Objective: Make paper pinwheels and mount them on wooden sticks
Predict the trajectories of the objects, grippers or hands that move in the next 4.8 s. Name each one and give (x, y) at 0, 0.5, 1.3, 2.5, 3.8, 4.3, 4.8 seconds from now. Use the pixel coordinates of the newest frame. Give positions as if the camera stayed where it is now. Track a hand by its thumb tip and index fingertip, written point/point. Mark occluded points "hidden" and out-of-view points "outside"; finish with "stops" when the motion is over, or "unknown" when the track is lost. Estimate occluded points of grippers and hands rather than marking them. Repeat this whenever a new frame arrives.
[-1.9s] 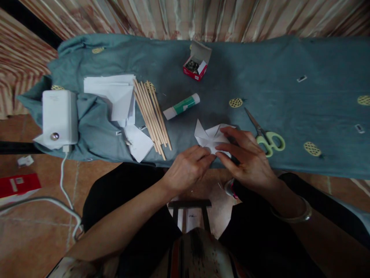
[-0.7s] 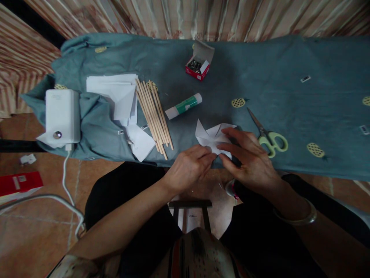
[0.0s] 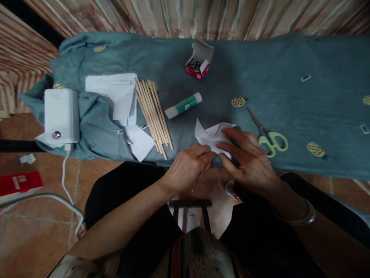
white paper pinwheel: (213, 141) (213, 141) (212, 140) (212, 137) (219, 138) (222, 139) (208, 122)
left hand: (213, 160)/(215, 158) (212, 160)/(216, 158) (212, 159)/(216, 158) (212, 159)/(214, 159) (224, 143)/(215, 139) (224, 143)/(218, 139) (211, 126)/(205, 122)
right hand: (222, 154)/(213, 148) (226, 155)/(212, 147) (225, 153)/(210, 146) (228, 152)/(212, 141) (230, 151)/(238, 115) (237, 140)/(244, 109) (267, 134)/(263, 130)

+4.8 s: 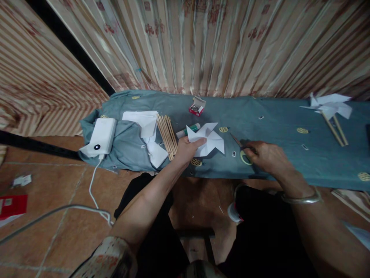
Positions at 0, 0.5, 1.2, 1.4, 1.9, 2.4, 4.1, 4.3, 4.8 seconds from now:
white paper pinwheel: (206, 138) (210, 140) (209, 139) (207, 138) (199, 131) (170, 118) stops
left hand: (208, 140)/(205, 138) (211, 140)/(208, 140) (210, 140)/(206, 142) (209, 138)/(205, 139) (200, 130)/(197, 131) (172, 117)/(169, 118) stops
right hand: (246, 149)/(244, 148) (239, 138)/(234, 138) (211, 135)/(213, 139) (211, 133)/(212, 138) (216, 124)/(213, 132) (205, 128)/(205, 132) (194, 109)/(192, 110) (193, 109)/(192, 110) (196, 108)/(193, 108)

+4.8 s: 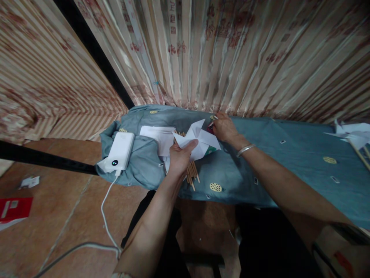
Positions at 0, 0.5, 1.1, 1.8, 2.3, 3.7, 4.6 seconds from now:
white paper pinwheel: (197, 140) (198, 140) (198, 140) (209, 145) (222, 146) (240, 166) (241, 165)
left hand: (200, 140)/(196, 142) (200, 140)/(196, 141) (201, 140)/(196, 142) (212, 145)/(206, 144) (224, 146)/(219, 147) (243, 167)/(239, 165) (243, 167)/(238, 164)
right hand: (215, 126)/(211, 125) (213, 126)/(210, 128) (218, 125)/(213, 126) (234, 170)/(229, 169) (232, 170)/(231, 170) (252, 174)/(251, 172) (248, 173)/(250, 171)

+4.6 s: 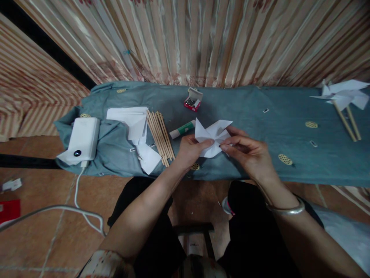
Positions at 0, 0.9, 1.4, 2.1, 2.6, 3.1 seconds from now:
left hand: (216, 141)/(212, 140) (218, 144)/(214, 143) (218, 144)/(214, 143) (221, 146)/(215, 143) (221, 147)/(215, 146) (220, 147)/(214, 148)
right hand: (220, 147)/(222, 145) (219, 146)/(219, 145) (219, 146)/(220, 145) (218, 146)/(221, 144) (217, 147)/(218, 137) (217, 148)/(220, 145)

